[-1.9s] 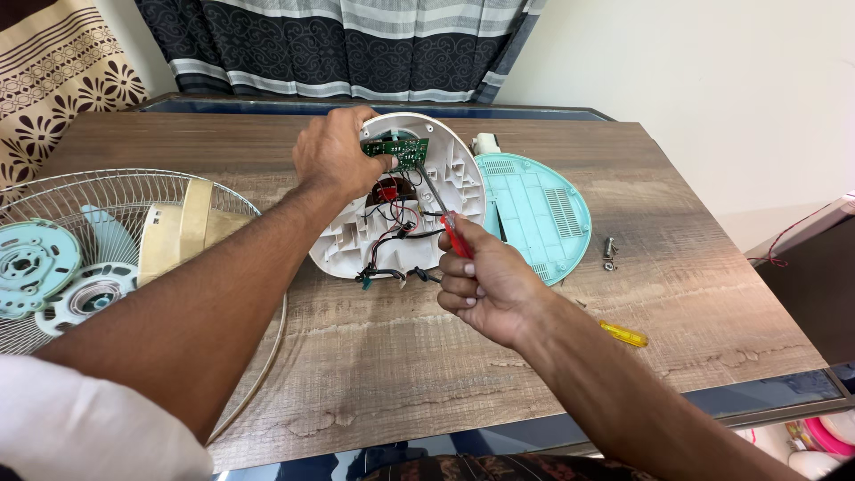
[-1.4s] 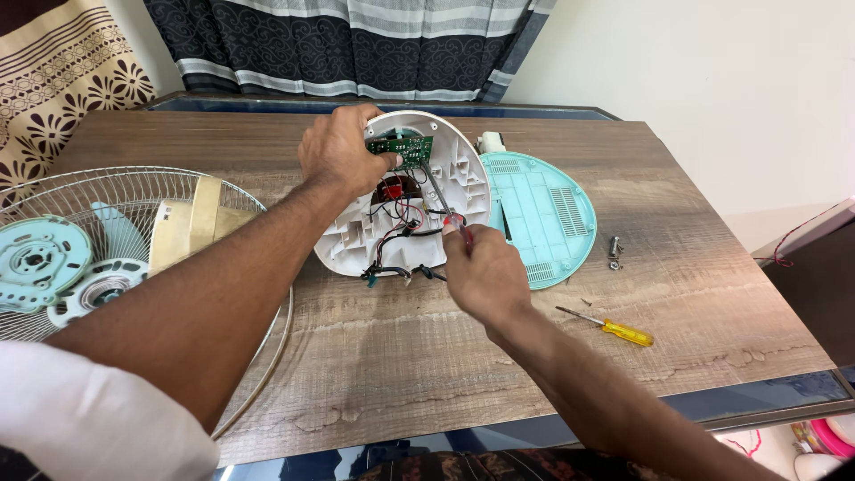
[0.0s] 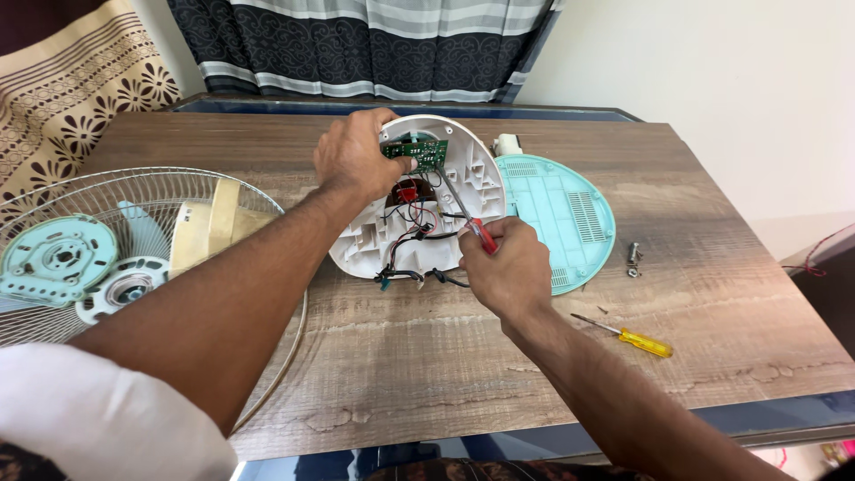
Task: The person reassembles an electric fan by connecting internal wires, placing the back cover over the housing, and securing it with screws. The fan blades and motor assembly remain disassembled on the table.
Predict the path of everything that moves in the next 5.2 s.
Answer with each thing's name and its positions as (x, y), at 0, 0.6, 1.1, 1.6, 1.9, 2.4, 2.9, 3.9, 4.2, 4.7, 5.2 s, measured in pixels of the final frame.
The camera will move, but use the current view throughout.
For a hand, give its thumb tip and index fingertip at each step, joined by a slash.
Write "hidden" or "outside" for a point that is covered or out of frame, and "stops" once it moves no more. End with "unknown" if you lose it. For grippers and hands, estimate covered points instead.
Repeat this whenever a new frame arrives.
red-handled screwdriver: (476, 227) (474, 225) (469, 231) (466, 236) (475, 253) (488, 277) (511, 288) (582, 327) (600, 333) (613, 332) (652, 343)
left hand: (411, 168)/(400, 131) (413, 164)/(399, 131) (413, 165)/(400, 133) (410, 166)/(398, 132) (412, 168)/(385, 106) (454, 220)/(447, 202) (493, 292)/(495, 254) (501, 321)/(515, 303) (503, 342)/(514, 325) (505, 342)/(515, 328) (520, 348)/(523, 327)
right hand: (467, 235)/(479, 242) (471, 219)/(467, 229) (460, 223)/(452, 241) (458, 220)/(458, 235) (462, 225)/(463, 240) (507, 234)/(484, 248) (511, 256)/(506, 258) (544, 300)/(543, 307) (547, 329)/(546, 331) (546, 332)/(550, 346) (564, 339)/(561, 344)

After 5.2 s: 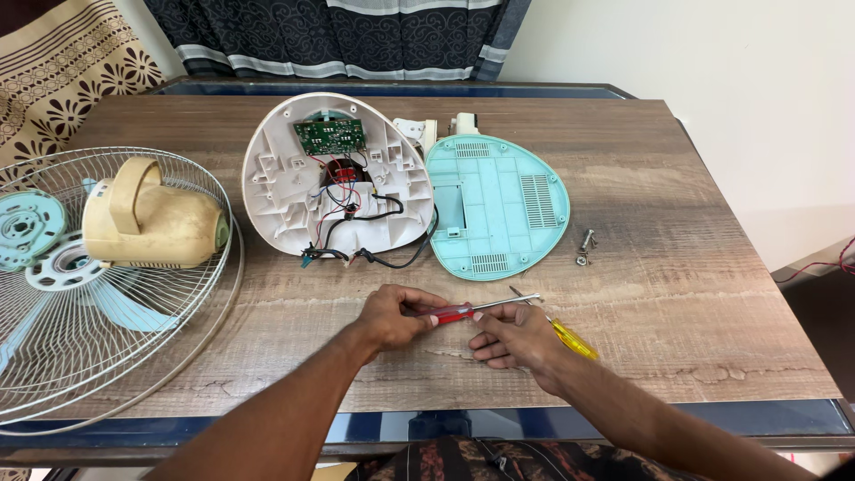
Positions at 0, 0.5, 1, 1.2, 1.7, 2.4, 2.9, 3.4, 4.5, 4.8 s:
metal bolt with washer and screws: (585, 246) (585, 246) (585, 246) (585, 246) (585, 246) (580, 245) (582, 258) (594, 272) hidden hidden
left hand: (434, 325)/(443, 306) (436, 328)/(438, 309) (533, 291)/(521, 252) (539, 297)/(519, 243) (552, 286)/(535, 237) (583, 271)/(557, 228) (596, 273)/(567, 232) (602, 292)/(586, 248) (555, 241)/(550, 238) (494, 237)/(487, 237)
right hand: (475, 319)/(478, 325) (544, 305)/(553, 304) (543, 297)/(547, 296) (545, 281)/(547, 281) (549, 272)/(552, 271) (600, 238)/(584, 226) (600, 263)/(598, 256) (611, 284)/(614, 276) (570, 224)/(565, 238) (517, 232)/(513, 241)

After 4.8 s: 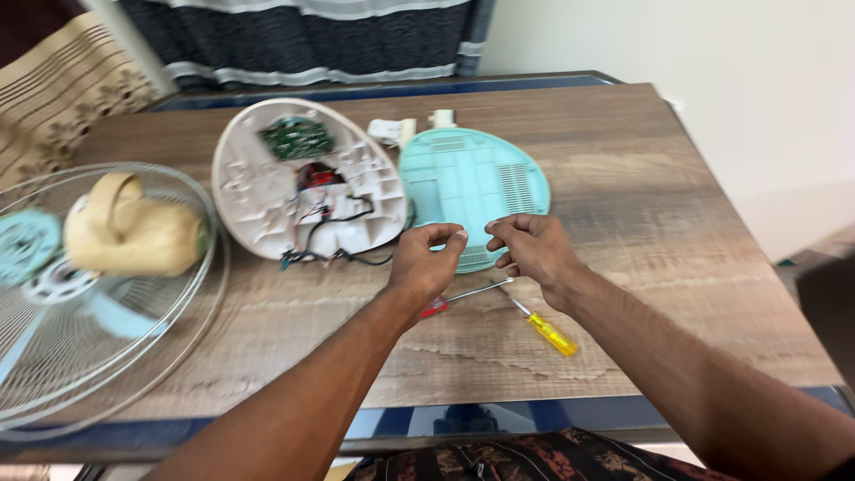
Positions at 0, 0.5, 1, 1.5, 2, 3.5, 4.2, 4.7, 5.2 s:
black wire bundle with connectors: (309, 255) (309, 255) (309, 255) (313, 255) (300, 229) (284, 186) (313, 178) (313, 185) (293, 191)
left hand: (463, 235)/(460, 234) (412, 246)/(410, 244) (437, 249)/(420, 241) (349, 260)/(339, 279) (324, 235)/(313, 236) (317, 205)/(270, 194) (328, 195)/(325, 177) (319, 211)/(321, 184) (326, 202)/(301, 181)
right hand: (489, 227)/(488, 237) (433, 239)/(431, 246) (483, 225)/(480, 231) (443, 237)/(441, 243) (398, 238)/(398, 239) (323, 202)/(330, 187) (323, 191)/(329, 188) (328, 190)/(328, 192) (329, 208)/(323, 193)

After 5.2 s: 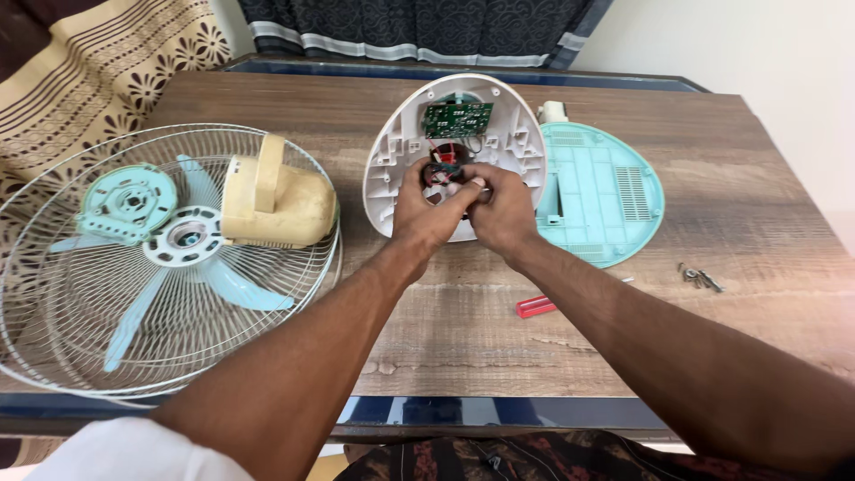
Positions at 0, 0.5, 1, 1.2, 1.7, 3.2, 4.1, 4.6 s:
black wire bundle with connectors: (448, 175) (428, 203) (453, 220) (450, 213) (456, 210) (458, 224) (450, 194) (461, 189)
left hand: (473, 189)/(434, 164) (435, 192)/(430, 201) (444, 217)/(426, 197) (449, 233)/(440, 200) (463, 225)/(447, 233) (448, 198)/(457, 198) (441, 190)/(458, 199) (451, 183)/(461, 216)
right hand: (466, 196)/(458, 179) (492, 207)/(498, 173) (482, 193)/(467, 187) (462, 198)/(460, 205) (509, 181)/(498, 198) (456, 241)/(461, 211) (451, 195)/(450, 201) (458, 202)/(450, 187)

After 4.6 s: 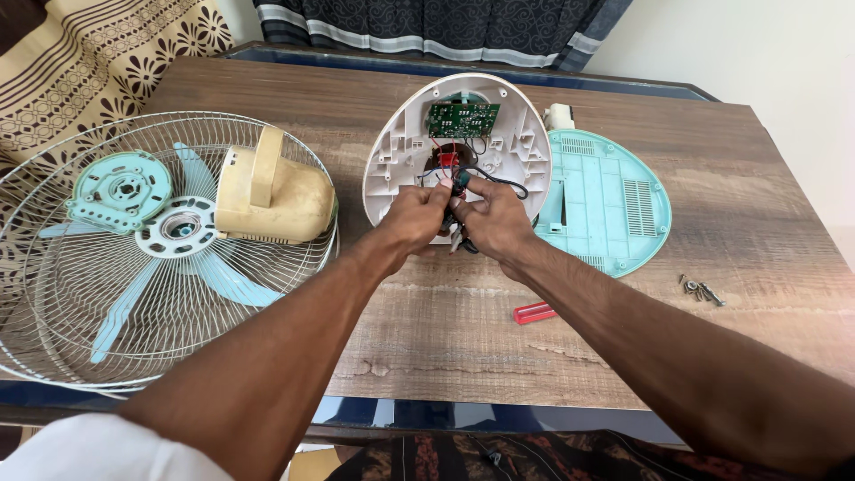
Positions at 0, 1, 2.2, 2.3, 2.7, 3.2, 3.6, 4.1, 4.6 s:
black wire bundle with connectors: (456, 191) (449, 182) (440, 165) (438, 164) (458, 166) (455, 180) (449, 176) (454, 173) (454, 167)
left hand: (446, 184)/(455, 218) (437, 169)/(450, 198) (470, 193)/(453, 179) (469, 189)/(459, 178) (459, 169)/(454, 179) (440, 175)/(449, 190) (438, 172)/(447, 175) (441, 171)/(444, 177) (442, 169)/(436, 177)
right hand: (452, 204)/(445, 188) (452, 181)/(449, 188) (447, 164)/(461, 171) (444, 167)/(460, 179) (431, 158)/(439, 162) (463, 178)/(466, 189) (440, 198)/(448, 187) (440, 193)/(452, 184) (446, 187)/(459, 184)

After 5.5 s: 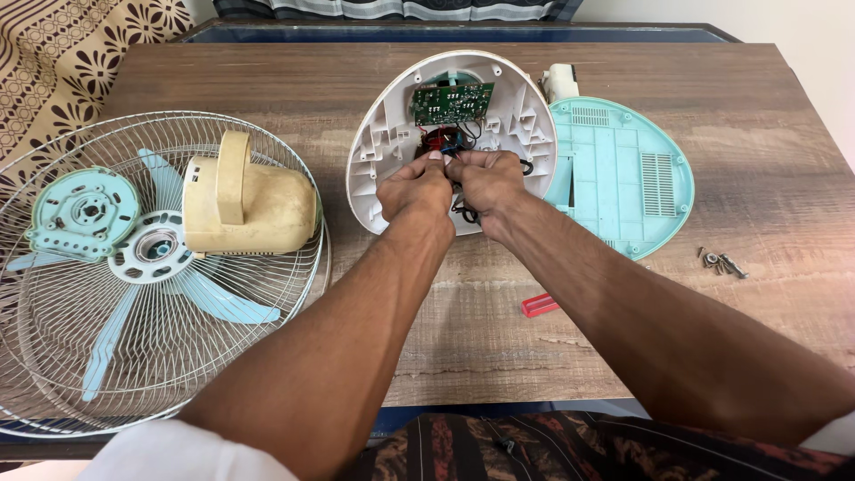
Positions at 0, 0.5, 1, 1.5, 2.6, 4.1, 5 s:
right hand: (446, 165)/(446, 165) (445, 160)/(446, 164) (450, 158)/(446, 166) (452, 170)/(448, 167) (444, 169)/(434, 176) (449, 167)/(446, 180) (470, 189)/(471, 186)

